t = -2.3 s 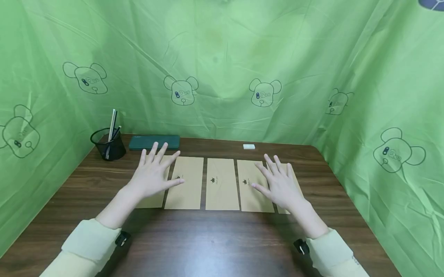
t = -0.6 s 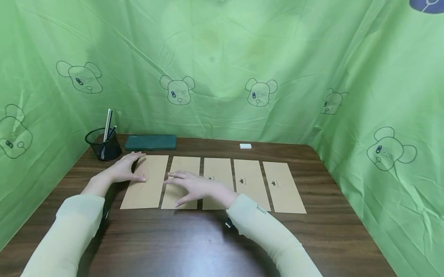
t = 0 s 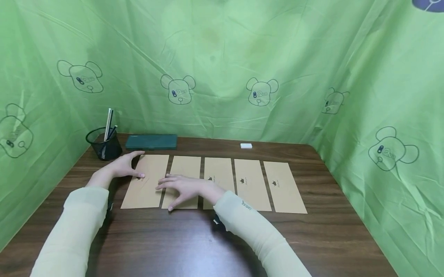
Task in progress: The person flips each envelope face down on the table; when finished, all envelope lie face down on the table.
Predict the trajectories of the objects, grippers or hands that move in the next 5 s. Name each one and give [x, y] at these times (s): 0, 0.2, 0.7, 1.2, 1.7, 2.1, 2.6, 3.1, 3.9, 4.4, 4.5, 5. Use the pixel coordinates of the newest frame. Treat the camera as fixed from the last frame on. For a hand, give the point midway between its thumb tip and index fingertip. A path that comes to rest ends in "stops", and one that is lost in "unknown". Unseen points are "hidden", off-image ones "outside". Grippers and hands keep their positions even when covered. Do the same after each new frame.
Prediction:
brown kraft envelope: [146, 181] [146, 181] [146, 181] [146, 181] [147, 179] [146, 176] [148, 174] [153, 167] [153, 167] [156, 169] [156, 170] [154, 173]
left hand: [142, 164] [142, 165] [142, 165] [143, 160] [142, 158] [143, 154] [145, 149] [143, 141] [145, 140] [147, 143] stops
right hand: [160, 201] [161, 204] [161, 204] [161, 204] [161, 204] [157, 200] [145, 193] [147, 186] [148, 187] [153, 185] [153, 186] [156, 187]

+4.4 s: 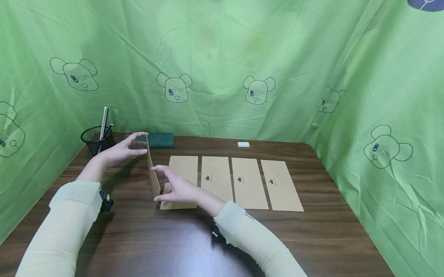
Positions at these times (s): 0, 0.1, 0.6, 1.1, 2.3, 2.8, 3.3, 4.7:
brown kraft envelope: [153, 168] [152, 169] [150, 172] [145, 176] [145, 182] stops
left hand: [143, 142] [143, 143] [144, 144] [146, 150] [152, 159] [153, 159] [161, 157] [172, 165]
right hand: [149, 184] [150, 185] [153, 186] [153, 196] [156, 206] [158, 206] [173, 195] [191, 198]

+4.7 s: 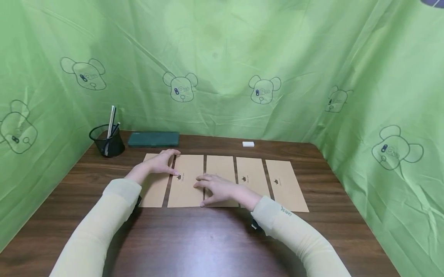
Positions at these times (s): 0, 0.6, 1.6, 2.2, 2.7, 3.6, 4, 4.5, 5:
brown kraft envelope: [187, 180] [187, 180] [188, 176] [195, 174] [194, 176] [193, 177] [194, 172] [192, 175] [190, 178]
left hand: [177, 163] [179, 161] [180, 152] [183, 151] [187, 153] [185, 149] [177, 151] [177, 153] [180, 157]
right hand: [195, 197] [195, 197] [193, 188] [188, 176] [188, 174] [198, 178] [200, 174] [198, 178] [196, 184]

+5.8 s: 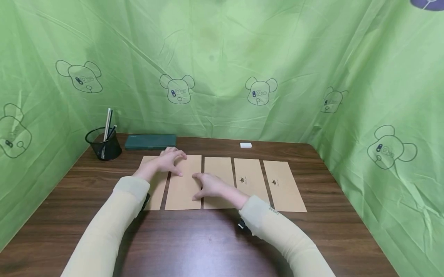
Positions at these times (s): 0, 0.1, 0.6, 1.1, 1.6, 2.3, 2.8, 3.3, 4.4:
left hand: [182, 167] [183, 167] [183, 168] [189, 161] [201, 160] [207, 165] [207, 164] [207, 160] [216, 153]
right hand: [190, 188] [190, 188] [190, 190] [201, 186] [220, 190] [227, 197] [228, 197] [226, 195] [218, 171]

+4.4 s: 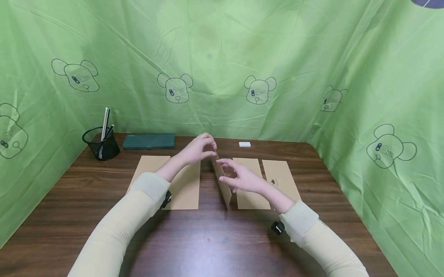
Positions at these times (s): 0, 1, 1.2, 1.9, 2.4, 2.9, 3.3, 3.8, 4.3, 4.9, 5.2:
left hand: [215, 152] [210, 152] [210, 155] [207, 163] [205, 172] [205, 175] [213, 176] [232, 185] [236, 182] stops
right hand: [217, 171] [230, 168] [230, 169] [226, 178] [225, 182] [226, 184] [234, 178] [250, 170] [255, 167] [254, 166] [257, 163]

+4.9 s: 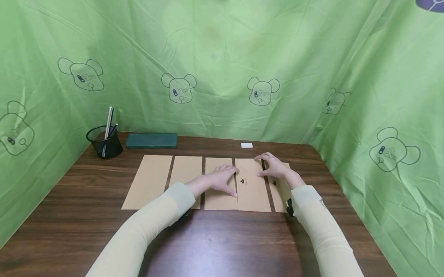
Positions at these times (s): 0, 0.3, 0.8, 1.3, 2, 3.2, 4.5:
brown kraft envelope: [252, 184] [252, 184] [252, 184] [254, 184] [255, 183] [264, 180] [258, 180]
left hand: [237, 184] [237, 184] [237, 180] [239, 174] [242, 170] [246, 174] [242, 173]
right hand: [256, 167] [259, 164] [262, 163] [260, 166] [250, 174] [259, 167] [267, 173]

